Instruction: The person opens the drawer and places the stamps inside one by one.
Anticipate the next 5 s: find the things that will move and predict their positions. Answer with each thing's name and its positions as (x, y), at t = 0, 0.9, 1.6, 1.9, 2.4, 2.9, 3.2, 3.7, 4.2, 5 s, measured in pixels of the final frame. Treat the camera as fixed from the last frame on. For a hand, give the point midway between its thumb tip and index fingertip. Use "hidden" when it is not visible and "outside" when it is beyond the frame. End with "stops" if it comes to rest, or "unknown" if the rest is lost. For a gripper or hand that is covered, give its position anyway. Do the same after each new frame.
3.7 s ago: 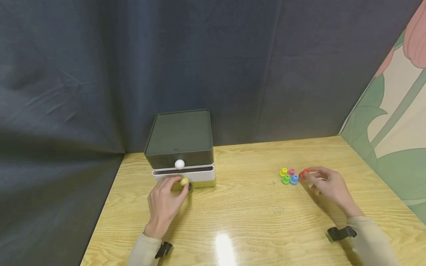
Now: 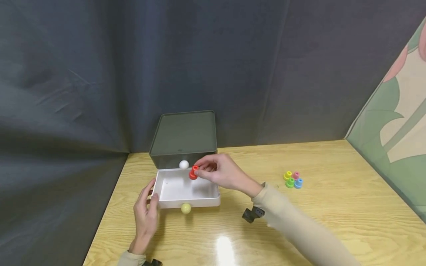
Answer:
red stamp: (194, 173) (181, 184) (179, 188) stops
right hand: (200, 172) (184, 184) (182, 188) (182, 186) (185, 182) (198, 175) (207, 177) (222, 176) (245, 175) (295, 178)

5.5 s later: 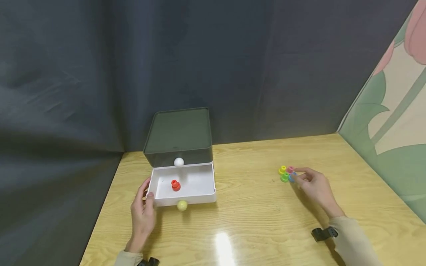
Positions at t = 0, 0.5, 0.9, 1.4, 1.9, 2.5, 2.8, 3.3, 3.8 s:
blue stamp: (293, 177) (292, 177) (293, 176) (296, 172) (288, 171) (272, 172) (264, 171) (248, 170) (218, 172)
right hand: (298, 173) (300, 175) (298, 174) (302, 170) (295, 169) (280, 172) (272, 172) (256, 170) (226, 171)

